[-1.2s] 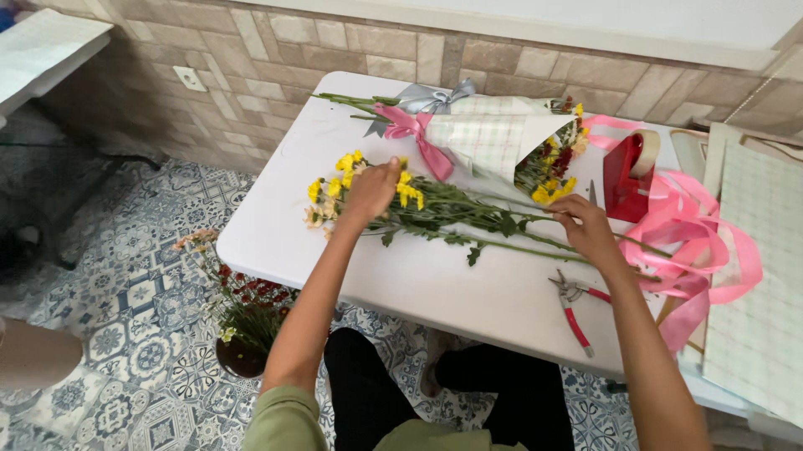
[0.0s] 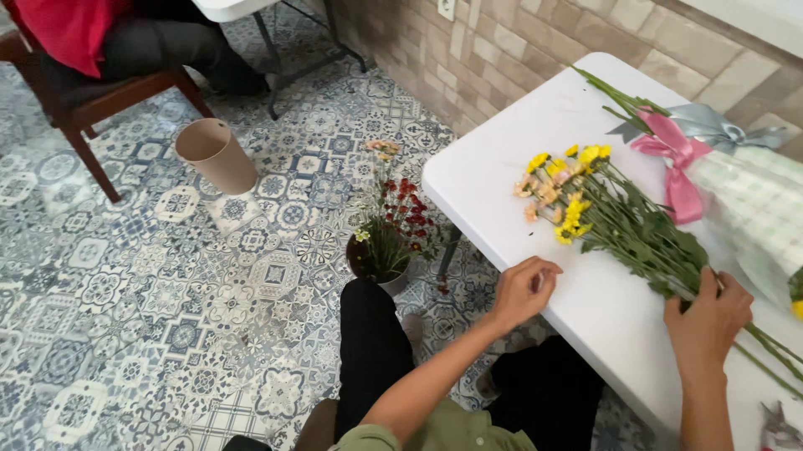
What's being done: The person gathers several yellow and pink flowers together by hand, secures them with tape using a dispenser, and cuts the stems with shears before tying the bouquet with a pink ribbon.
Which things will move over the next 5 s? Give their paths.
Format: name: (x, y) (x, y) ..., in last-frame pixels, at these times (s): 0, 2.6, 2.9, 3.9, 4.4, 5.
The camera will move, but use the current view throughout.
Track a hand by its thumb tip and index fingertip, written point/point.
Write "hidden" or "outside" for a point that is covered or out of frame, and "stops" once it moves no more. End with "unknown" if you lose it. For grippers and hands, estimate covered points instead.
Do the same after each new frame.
bunch of yellow and pink flowers: (640, 232) (630, 237) (630, 237) (630, 237) (630, 237) (680, 233)
sprig of small white flowers: (364, 238) (380, 227) (389, 227) (478, 175) (618, 199) (652, 198)
left hand: (550, 274)/(561, 272) (388, 229)/(386, 237) (395, 223)/(384, 218) (472, 161)/(469, 162) (606, 170)/(602, 172) (702, 255)/(689, 254)

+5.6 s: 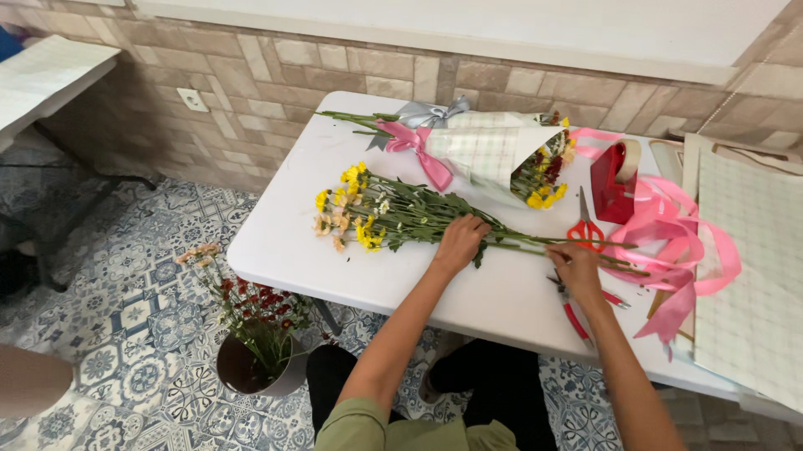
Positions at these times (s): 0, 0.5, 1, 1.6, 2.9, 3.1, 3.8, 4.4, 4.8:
left hand: (485, 228)/(487, 229) (504, 240)/(505, 233) (509, 239)/(515, 237) (505, 235)/(511, 237) (479, 237)/(472, 235) (498, 247)/(488, 252) (492, 229)/(509, 239) (522, 286)/(538, 230) (501, 262)/(517, 235)
right hand: (547, 251)/(544, 244) (602, 287)/(603, 290) (585, 269)/(584, 256) (527, 240)/(522, 230) (517, 236)/(519, 224) (519, 237)/(521, 223) (511, 264)/(508, 240) (530, 260)/(528, 255) (529, 258)/(526, 246)

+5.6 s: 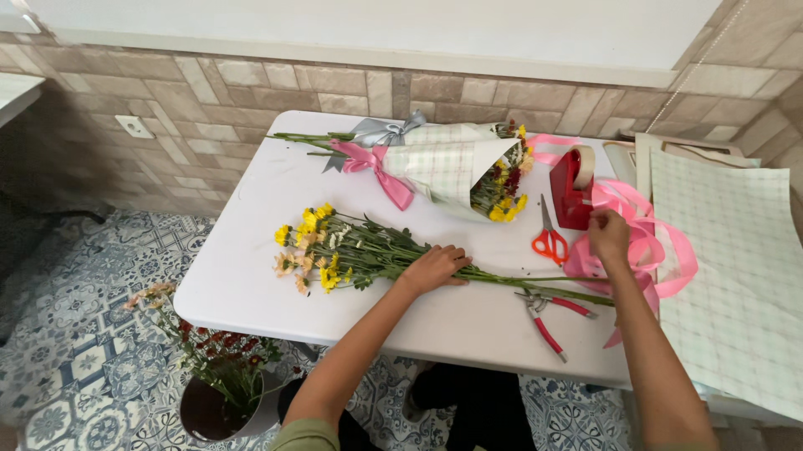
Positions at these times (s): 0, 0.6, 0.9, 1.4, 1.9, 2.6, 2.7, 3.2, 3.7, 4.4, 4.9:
strip of clear tape: hidden hidden (603, 201) (624, 193) (590, 194) (592, 207) (593, 207) (590, 206) (591, 207) (592, 208) hidden
right hand: (589, 218)/(588, 213) (583, 209)/(578, 203) (601, 208)/(609, 197) (638, 201)/(657, 191) (583, 193)/(593, 202) (600, 201)/(606, 204) (603, 205)/(607, 208) (596, 217)/(601, 215) (594, 220)/(601, 223) (597, 219)/(600, 216) (598, 237)/(599, 223)

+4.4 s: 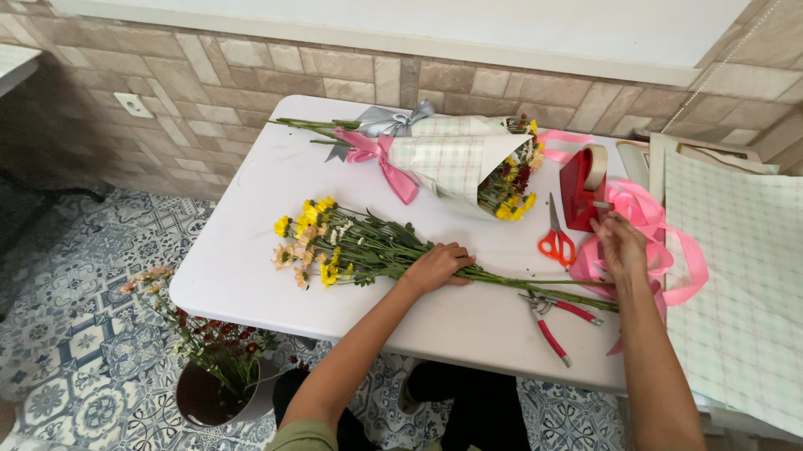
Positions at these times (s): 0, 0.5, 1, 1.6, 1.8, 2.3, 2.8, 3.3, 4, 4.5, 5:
strip of clear tape: (602, 208) hidden hidden hidden (548, 262) (488, 278) (480, 269) (482, 268) (481, 267) (484, 267) (488, 267)
left hand: (473, 281)/(471, 264) (472, 282)/(472, 265) (471, 281)/(470, 264) (472, 282)/(475, 260) (474, 281)/(474, 262) (475, 285)/(475, 262) (476, 291)/(472, 267) (479, 284)/(472, 265) (479, 276)/(473, 259) (489, 271)/(488, 253) (491, 266)/(488, 250)
right hand: (607, 220)/(610, 216) (606, 238)/(609, 224) (603, 246)/(607, 246) (623, 248)/(631, 258) (555, 267)/(551, 267) (489, 283)/(489, 278) (494, 281)/(492, 271) (487, 274)/(487, 266) (481, 269)/(479, 258) (521, 294)/(518, 282) (498, 258)/(496, 252)

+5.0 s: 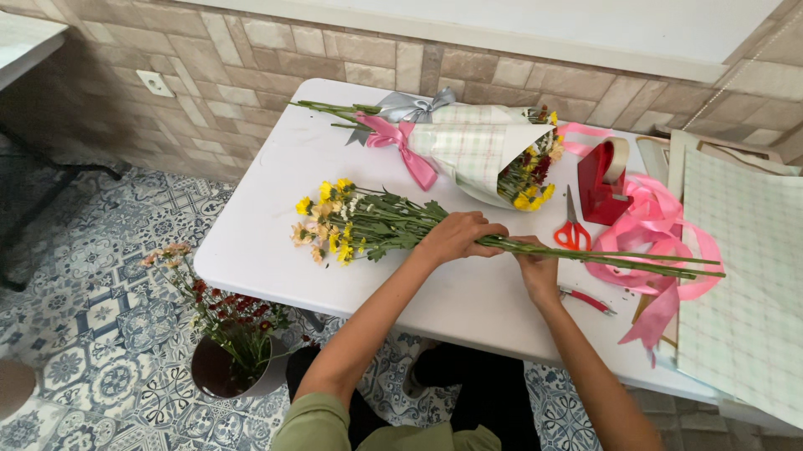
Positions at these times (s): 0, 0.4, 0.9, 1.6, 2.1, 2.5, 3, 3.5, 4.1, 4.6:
bunch of yellow and pink flowers: (408, 224) (407, 224) (404, 225) (403, 224) (407, 231) (409, 237) (410, 235) (412, 238) stops
left hand: (504, 251)/(502, 235) (502, 252)/(502, 235) (502, 252)/(500, 237) (497, 252)/(499, 234) (490, 268)/(497, 246) (501, 305)/(509, 255) (501, 286)/(496, 273) (498, 290)/(495, 275) (496, 302)/(495, 286) (501, 307)/(506, 286)
right hand: (510, 244)/(509, 239) (504, 254)/(501, 255) (509, 263)/(502, 252) (546, 262)/(538, 252) (516, 273)/(515, 262) (513, 284)/(513, 273) (514, 288)/(513, 276) (514, 292)/(513, 281) (509, 304)/(512, 293) (513, 300)/(512, 291)

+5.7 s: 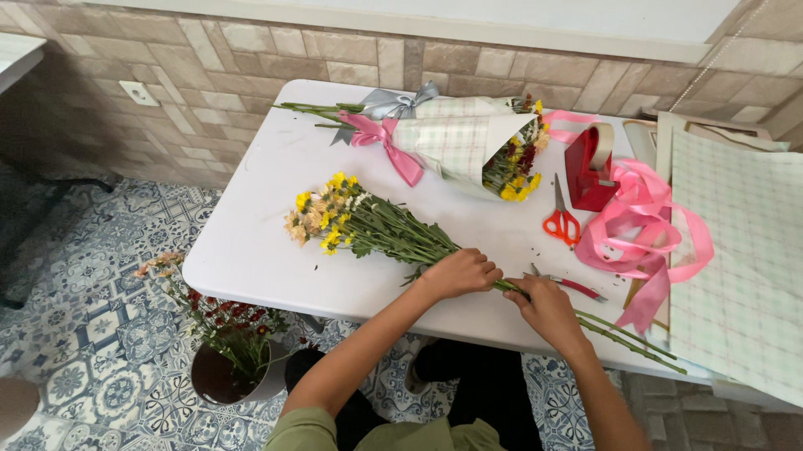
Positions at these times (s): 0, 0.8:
left hand: (496, 279)/(486, 278) (493, 306)/(485, 284)
right hand: (507, 294)/(504, 284) (492, 311)/(492, 300)

